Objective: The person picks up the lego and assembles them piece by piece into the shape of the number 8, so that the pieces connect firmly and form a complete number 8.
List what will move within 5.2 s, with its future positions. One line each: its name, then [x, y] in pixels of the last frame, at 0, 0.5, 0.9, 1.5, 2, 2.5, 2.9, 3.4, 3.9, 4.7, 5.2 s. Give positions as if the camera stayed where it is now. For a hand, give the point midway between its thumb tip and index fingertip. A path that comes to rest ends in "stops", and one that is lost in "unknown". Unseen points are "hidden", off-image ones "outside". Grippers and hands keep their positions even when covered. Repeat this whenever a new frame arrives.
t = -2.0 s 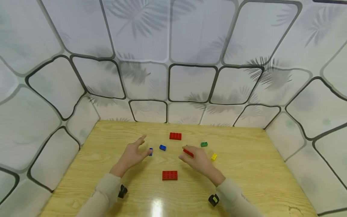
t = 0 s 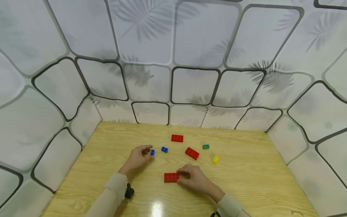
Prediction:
small blue lego brick: [152, 153] [153, 153] [153, 153] [151, 154] [153, 156] [156, 161] [158, 165] [160, 170] [163, 171] [164, 172] [165, 173]
left hand: [153, 151] [153, 153] [153, 153] [153, 154] [155, 157] [158, 161] [160, 166] [162, 171] [165, 172] [166, 173] [167, 175]

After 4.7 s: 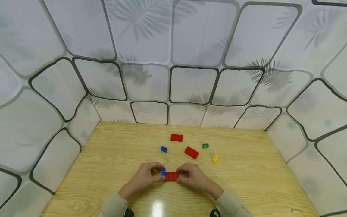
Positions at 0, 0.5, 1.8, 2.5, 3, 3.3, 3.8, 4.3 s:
right hand: [175, 176] [175, 175] [175, 176] [175, 175] [175, 175] [175, 175] [180, 170] [196, 161]

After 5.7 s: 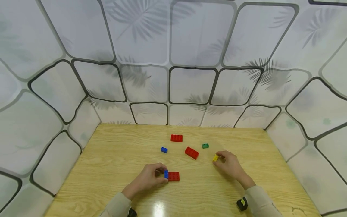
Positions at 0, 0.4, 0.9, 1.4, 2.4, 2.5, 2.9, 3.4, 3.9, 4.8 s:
small yellow lego brick: [215, 158] [215, 158] [215, 158] [212, 158] [199, 163] [197, 163] [192, 166] [183, 171] [181, 174] [180, 174]
right hand: [215, 158] [215, 158] [215, 157] [211, 158] [198, 163] [197, 164] [190, 167] [182, 172] [179, 174] [179, 174]

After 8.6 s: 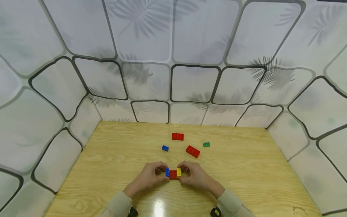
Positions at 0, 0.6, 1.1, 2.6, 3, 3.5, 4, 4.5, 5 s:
red 2x4 lego brick: [193, 151] [193, 151] [193, 151] [193, 151] [193, 151] [193, 152] [189, 155] [184, 158] [181, 162]
right hand: [177, 173] [178, 173] [185, 166] [197, 152] [196, 152] [196, 154] [192, 156] [188, 159] [184, 164]

